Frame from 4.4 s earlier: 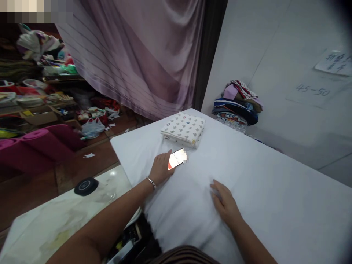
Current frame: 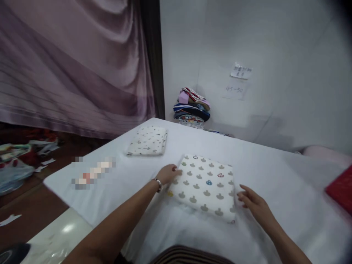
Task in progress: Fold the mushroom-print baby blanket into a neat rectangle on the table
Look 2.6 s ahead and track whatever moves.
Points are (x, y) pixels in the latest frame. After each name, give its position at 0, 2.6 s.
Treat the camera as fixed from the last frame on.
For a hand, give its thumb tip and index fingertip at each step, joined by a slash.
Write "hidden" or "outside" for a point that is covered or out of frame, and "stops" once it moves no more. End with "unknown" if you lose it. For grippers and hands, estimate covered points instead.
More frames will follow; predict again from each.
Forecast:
mushroom-print baby blanket: (203, 184) (211, 172)
left hand: (181, 172)/(178, 172) (186, 153)/(186, 148)

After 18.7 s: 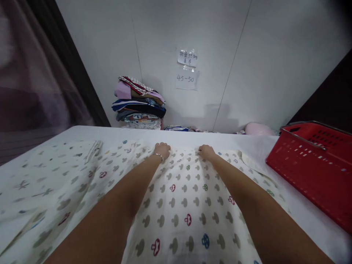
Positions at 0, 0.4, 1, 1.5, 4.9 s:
mushroom-print baby blanket: (179, 198) (179, 196) (179, 195) (179, 194) (170, 218)
left hand: (168, 153)/(170, 151) (167, 146)/(169, 145) (168, 148)/(168, 147) (167, 143)/(168, 143) unknown
right hand: (200, 154)/(199, 154) (201, 149)/(199, 148) (201, 150)/(199, 148) (203, 146)/(202, 147) (299, 165)/(294, 165)

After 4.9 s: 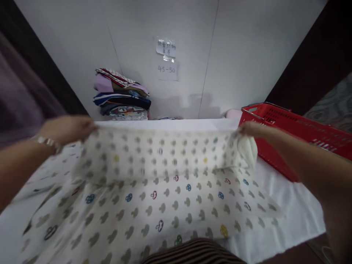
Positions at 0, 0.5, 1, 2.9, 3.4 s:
mushroom-print baby blanket: (162, 183) (164, 170) (165, 158) (161, 166) (161, 166)
folded white cloth with small print: (55, 167) (55, 167) (55, 167) hidden (41, 174)

